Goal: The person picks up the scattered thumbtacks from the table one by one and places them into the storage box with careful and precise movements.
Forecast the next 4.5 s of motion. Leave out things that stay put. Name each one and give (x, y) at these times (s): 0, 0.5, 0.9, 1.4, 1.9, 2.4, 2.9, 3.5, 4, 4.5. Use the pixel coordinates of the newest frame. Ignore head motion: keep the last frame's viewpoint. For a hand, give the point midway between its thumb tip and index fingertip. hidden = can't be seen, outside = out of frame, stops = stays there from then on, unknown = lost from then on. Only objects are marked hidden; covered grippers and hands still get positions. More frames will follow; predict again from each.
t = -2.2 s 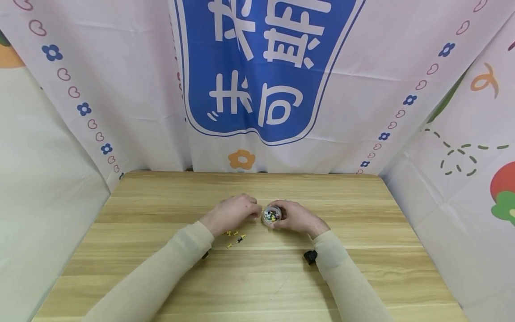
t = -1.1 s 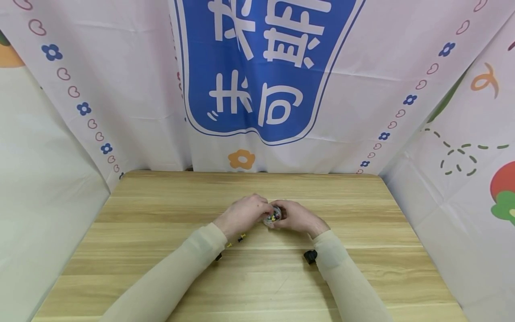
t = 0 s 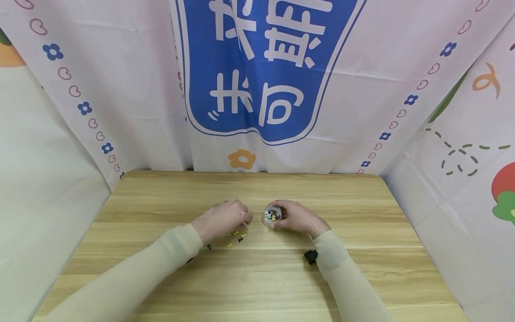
yellow thumbtack: (236, 233) hidden hidden hidden hidden (252, 224) hidden hidden hidden hidden
left hand: (237, 228) (232, 231) (232, 232) (234, 233) (237, 233) (242, 226) (256, 217) (265, 214) (265, 215) (260, 216)

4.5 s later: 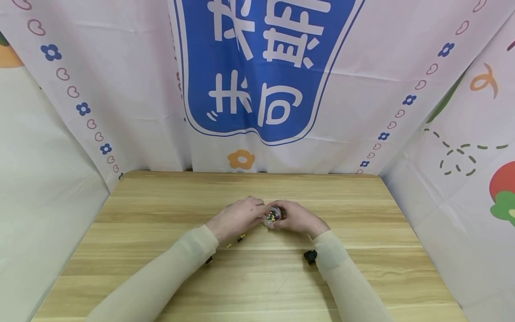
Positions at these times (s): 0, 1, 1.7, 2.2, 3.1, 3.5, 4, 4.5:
yellow thumbtack: (243, 236) hidden hidden hidden (252, 225) hidden hidden hidden
left hand: (259, 217) (239, 233) (236, 234) (235, 234) (244, 226) (251, 218) (260, 213) (264, 215)

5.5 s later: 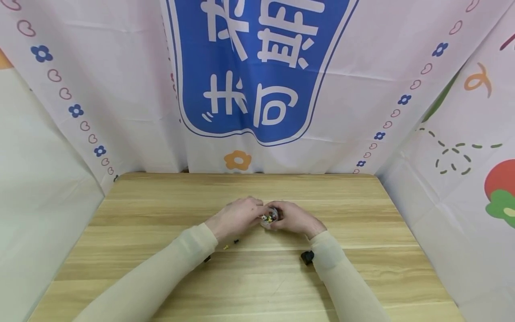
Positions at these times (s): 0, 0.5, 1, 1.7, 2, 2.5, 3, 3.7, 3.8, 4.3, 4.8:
black thumbtack: (236, 241) (236, 241) hidden hidden hidden hidden (249, 226) (261, 215) hidden hidden hidden
left hand: (257, 219) (244, 228) (233, 237) (230, 243) (230, 242) (231, 237) (240, 229) (253, 219) (255, 218) (259, 215) (259, 215)

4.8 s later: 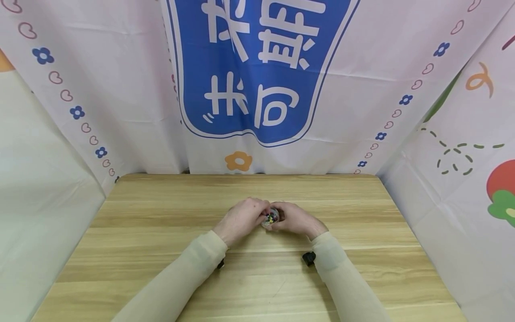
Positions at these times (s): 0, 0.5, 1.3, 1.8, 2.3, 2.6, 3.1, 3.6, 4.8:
left hand: (260, 216) (256, 217) (235, 234) (225, 246) (221, 247) (224, 244) (232, 235) (242, 228) (258, 216)

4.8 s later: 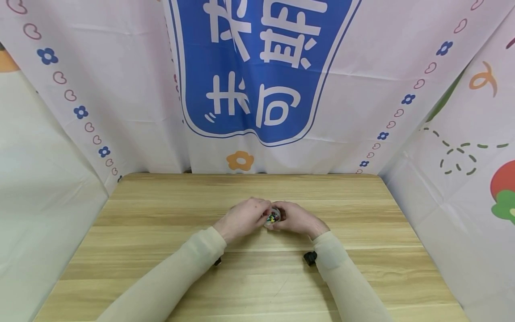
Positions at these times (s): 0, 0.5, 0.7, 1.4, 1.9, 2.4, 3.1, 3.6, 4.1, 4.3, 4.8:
left hand: (260, 216) (254, 215) (247, 213) (225, 207) (219, 217) (220, 223) (222, 222) (234, 218) (245, 213) (249, 213) (260, 214)

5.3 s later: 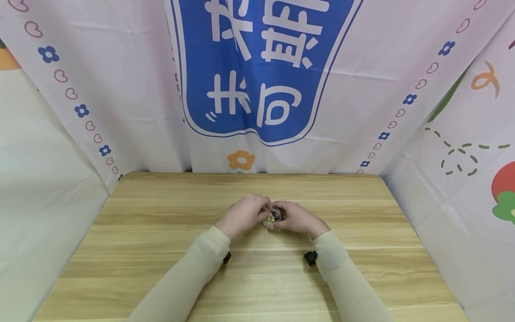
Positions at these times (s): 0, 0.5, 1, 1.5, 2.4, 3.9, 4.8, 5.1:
red thumbtack: (222, 227) (222, 227) (222, 227) (222, 227) (222, 227) hidden (252, 217) (259, 217)
left hand: (263, 213) (250, 211) (236, 209) (224, 210) (212, 226) (220, 214) (244, 217) (252, 216)

